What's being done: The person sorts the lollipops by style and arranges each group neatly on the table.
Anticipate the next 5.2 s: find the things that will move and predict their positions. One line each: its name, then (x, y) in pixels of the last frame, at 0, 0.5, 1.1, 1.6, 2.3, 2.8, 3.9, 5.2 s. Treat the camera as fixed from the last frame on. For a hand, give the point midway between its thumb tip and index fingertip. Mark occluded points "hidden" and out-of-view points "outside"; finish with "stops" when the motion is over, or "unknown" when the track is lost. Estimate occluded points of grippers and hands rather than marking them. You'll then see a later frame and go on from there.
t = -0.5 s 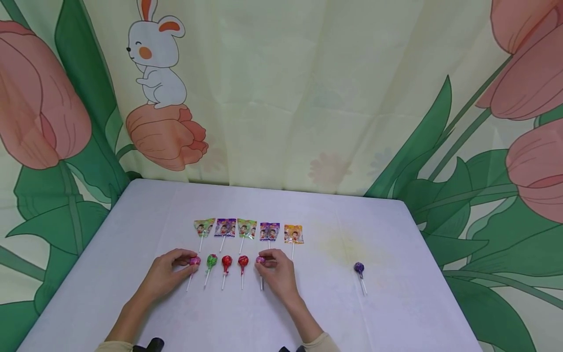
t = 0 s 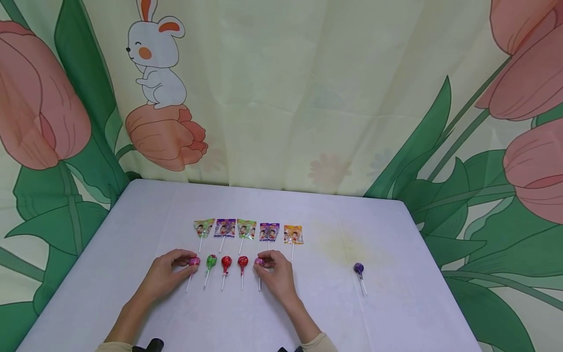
right hand: (258, 262) (259, 263) (271, 266) (284, 267) (305, 264) (319, 265) (354, 264) (361, 268)

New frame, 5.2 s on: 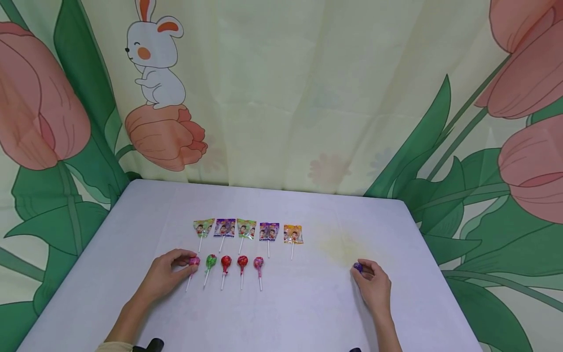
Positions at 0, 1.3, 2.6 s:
dark purple round lollipop: (358, 269) (336, 267) (294, 264)
right hand: (360, 267) (337, 265) (294, 263)

